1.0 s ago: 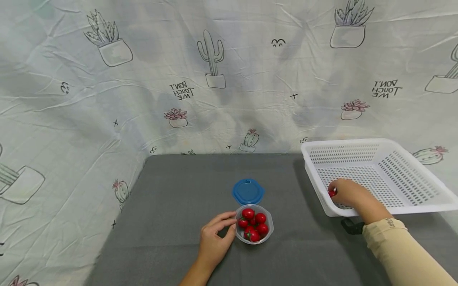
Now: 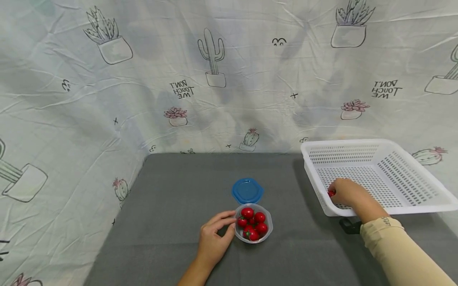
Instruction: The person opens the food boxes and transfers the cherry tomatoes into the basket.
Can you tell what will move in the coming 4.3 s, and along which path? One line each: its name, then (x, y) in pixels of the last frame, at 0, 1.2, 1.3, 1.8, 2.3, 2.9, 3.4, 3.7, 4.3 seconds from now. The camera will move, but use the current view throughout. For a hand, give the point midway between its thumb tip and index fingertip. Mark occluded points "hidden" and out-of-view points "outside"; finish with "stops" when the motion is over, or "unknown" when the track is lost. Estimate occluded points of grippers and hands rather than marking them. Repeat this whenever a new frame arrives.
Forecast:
right hand: (330, 200) (330, 198) (329, 198) (329, 196) (328, 191) (325, 185) (291, 196) (276, 204) (249, 219)

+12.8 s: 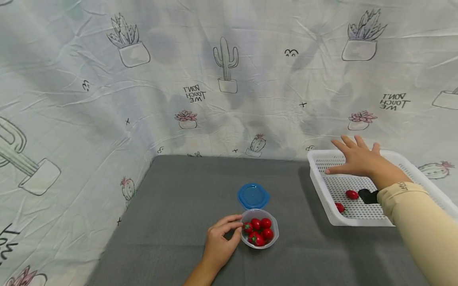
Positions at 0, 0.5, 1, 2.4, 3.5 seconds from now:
left hand: (239, 228) (240, 228) (241, 230) (246, 222) (246, 222)
right hand: (329, 156) (304, 163) (281, 193) (272, 232) (272, 229)

